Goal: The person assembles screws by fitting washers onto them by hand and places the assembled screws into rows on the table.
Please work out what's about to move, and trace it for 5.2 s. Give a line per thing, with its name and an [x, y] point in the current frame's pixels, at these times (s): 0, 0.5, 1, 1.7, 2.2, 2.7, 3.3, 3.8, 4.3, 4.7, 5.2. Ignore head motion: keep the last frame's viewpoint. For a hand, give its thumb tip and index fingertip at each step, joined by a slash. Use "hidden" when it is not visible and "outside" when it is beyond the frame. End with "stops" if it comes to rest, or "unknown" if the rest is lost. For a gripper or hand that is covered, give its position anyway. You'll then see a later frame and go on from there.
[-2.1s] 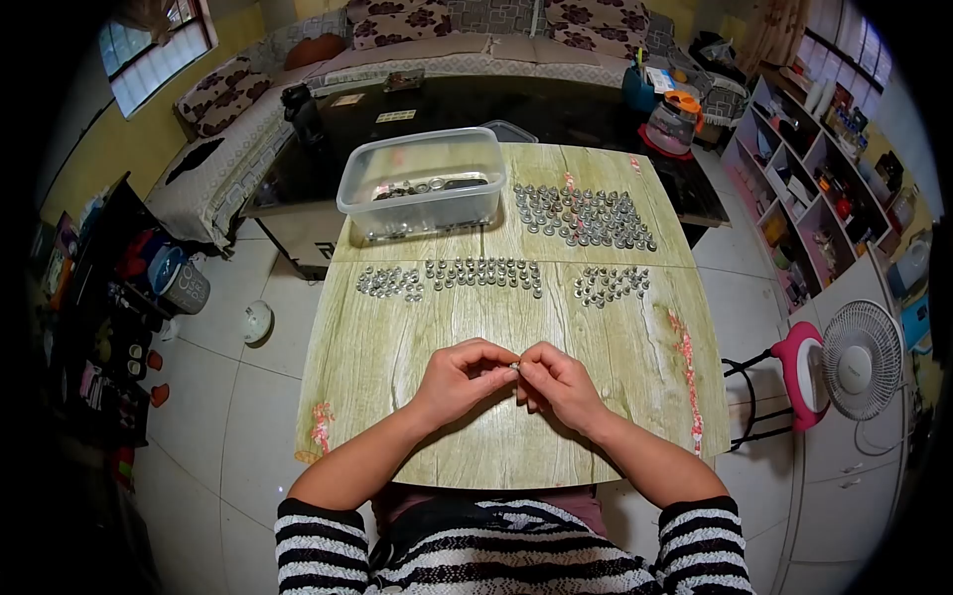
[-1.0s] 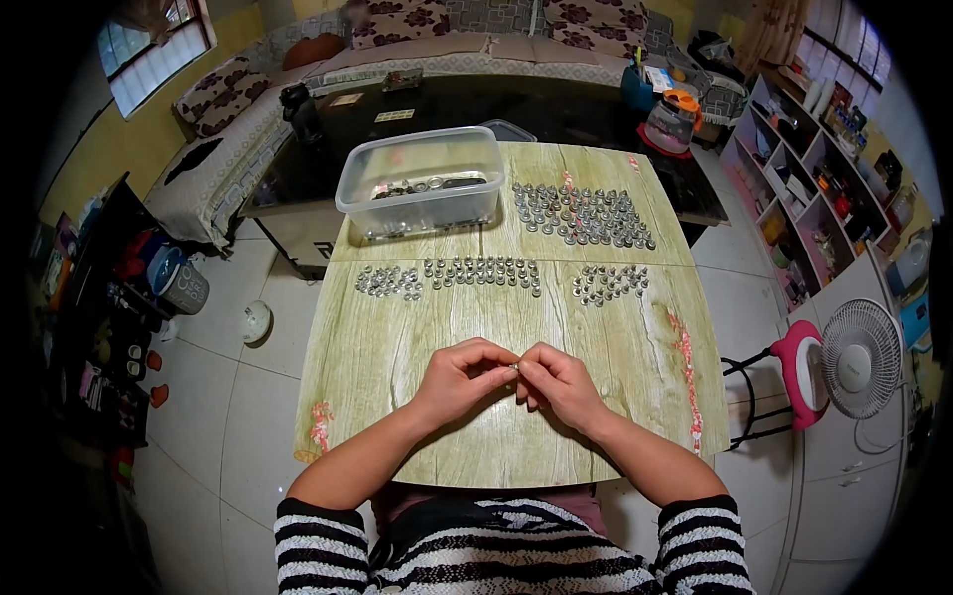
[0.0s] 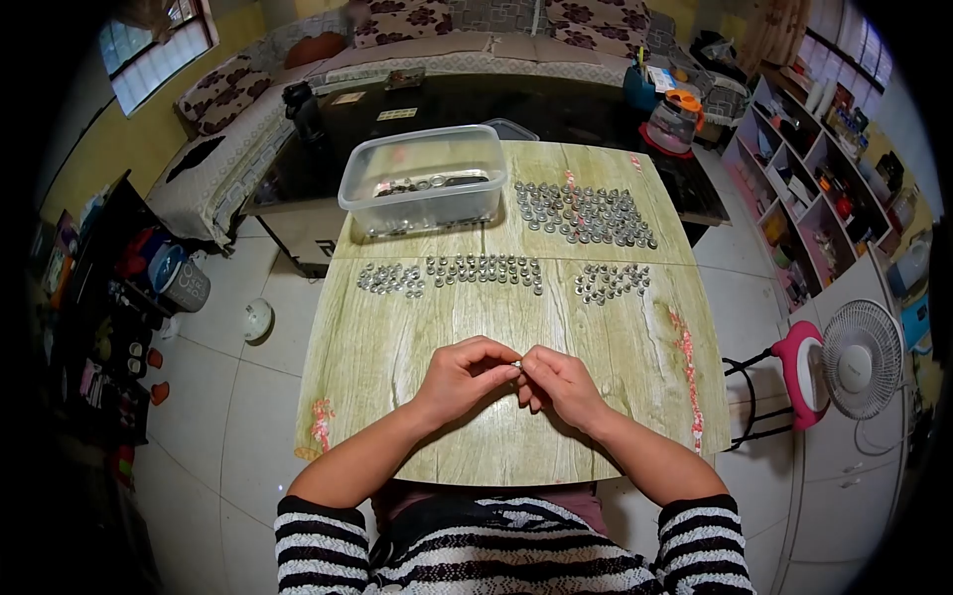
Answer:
silver screw with washer fitted: [518, 363] [518, 365] [519, 366] [515, 366] [514, 364] [514, 361] [524, 295] stops
small silver screw: [642, 290] [642, 290] [642, 290] [642, 290] [642, 290] hidden hidden [638, 290] [646, 291] [626, 295] [573, 333]
right hand: [525, 362]/[520, 377] [523, 363]/[518, 379] [524, 361]/[519, 381] [529, 357]/[522, 380] [536, 358]/[533, 371] [647, 290]/[652, 280] [642, 291]/[647, 284] [642, 291]/[648, 289] [652, 286]/[656, 288] [626, 301]/[628, 293] [579, 339]/[580, 327]

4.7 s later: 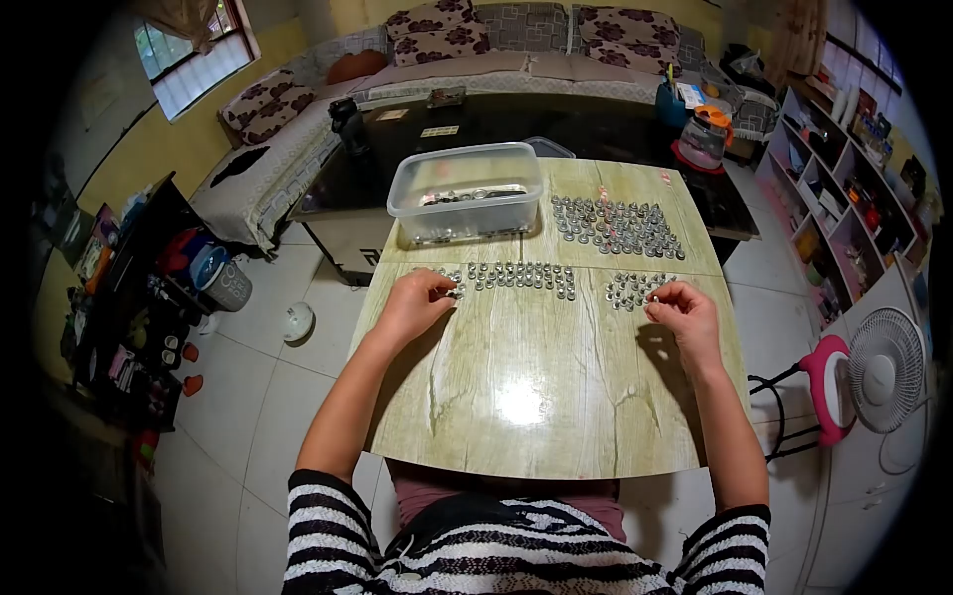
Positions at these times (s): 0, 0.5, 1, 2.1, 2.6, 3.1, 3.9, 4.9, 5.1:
small silver screw: [652, 299] [601, 332] [564, 343] [554, 350] [552, 352] stops
small silver washer: hidden [459, 294] [527, 324] [548, 349] stops
left hand: [451, 300]/[449, 287] [459, 299]/[452, 292] [523, 334]/[523, 324] [543, 352]/[548, 343] [542, 352]/[544, 344] unknown
right hand: [652, 304]/[654, 297] [606, 336]/[608, 326] [567, 352]/[569, 338] [567, 345]/[560, 339] [560, 352]/[556, 344] [560, 351]/[557, 348] [559, 353]/[556, 348] [561, 355]/[556, 357] [559, 356]/[554, 357]

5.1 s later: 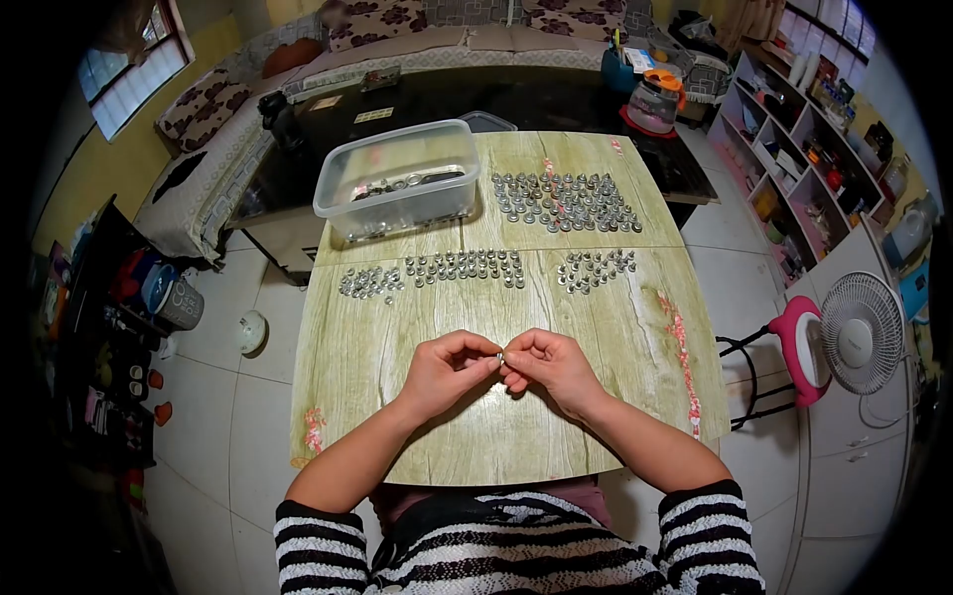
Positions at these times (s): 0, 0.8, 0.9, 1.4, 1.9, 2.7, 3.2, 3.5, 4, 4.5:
right hand: [512, 355]/[507, 356] [512, 351]/[510, 367] [511, 351]/[510, 370] [510, 352]/[510, 375] [510, 353]/[511, 375] [509, 352]/[508, 370] [510, 354]/[505, 366] [511, 356]/[507, 376] stops

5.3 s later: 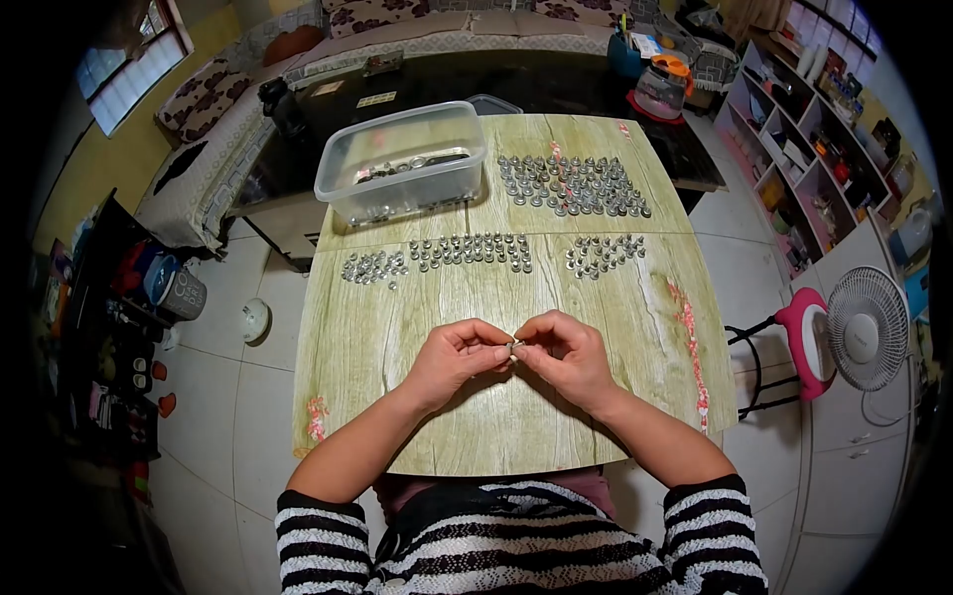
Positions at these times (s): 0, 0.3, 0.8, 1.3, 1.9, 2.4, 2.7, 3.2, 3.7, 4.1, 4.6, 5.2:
right hand: [519, 351]/[524, 339] [518, 356]/[525, 342] [518, 356]/[525, 349] [519, 349]/[519, 354] [521, 339]/[513, 355] [521, 341]/[513, 364] [520, 339]/[517, 359] [519, 339]/[520, 352] [518, 341]/[519, 350] stops

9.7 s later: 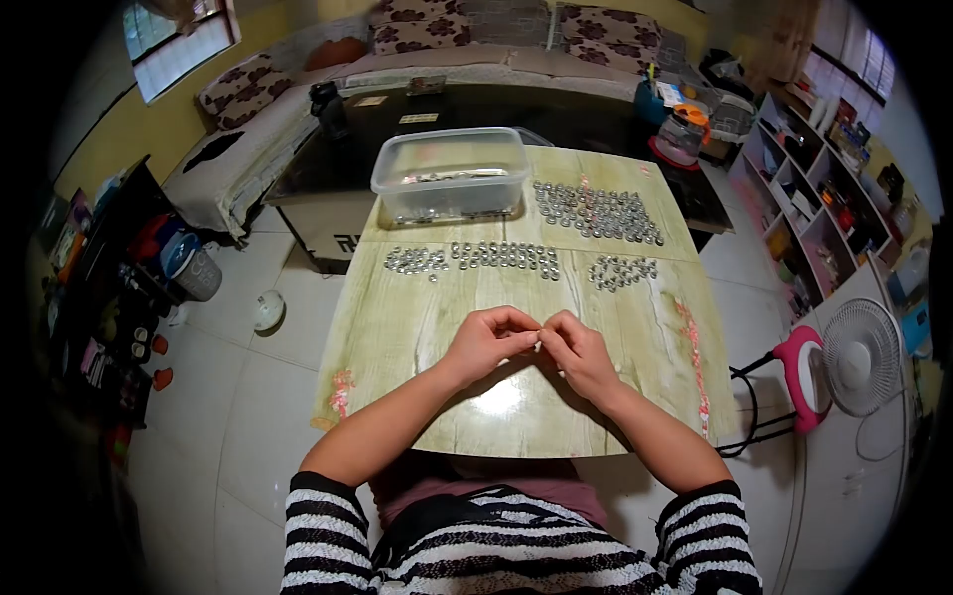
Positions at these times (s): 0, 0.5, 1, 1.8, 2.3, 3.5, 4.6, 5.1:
small silver screw: [538, 336] [544, 340] [540, 326] [536, 269] stops
small silver washer: [538, 336] [544, 340] [540, 326] [536, 269] stops
small silver screw: hidden hidden [656, 269] [634, 284] [620, 311] [556, 331] [544, 326] [545, 326]
small silver washer: hidden hidden hidden hidden hidden [505, 296] [540, 324] [539, 325]
left hand: [535, 338]/[537, 332] [539, 341]/[541, 334] [533, 330]/[532, 324] [527, 272]/[529, 265] [536, 270]/[540, 264] [498, 302]/[499, 292] [535, 328]/[538, 321] [536, 330]/[538, 321]
right hand: [547, 330]/[548, 343] [550, 330]/[546, 353] [653, 275]/[658, 267] [636, 286]/[640, 286] [623, 311]/[626, 307] [562, 335]/[561, 326] [554, 320]/[550, 324] [550, 325]/[547, 325]

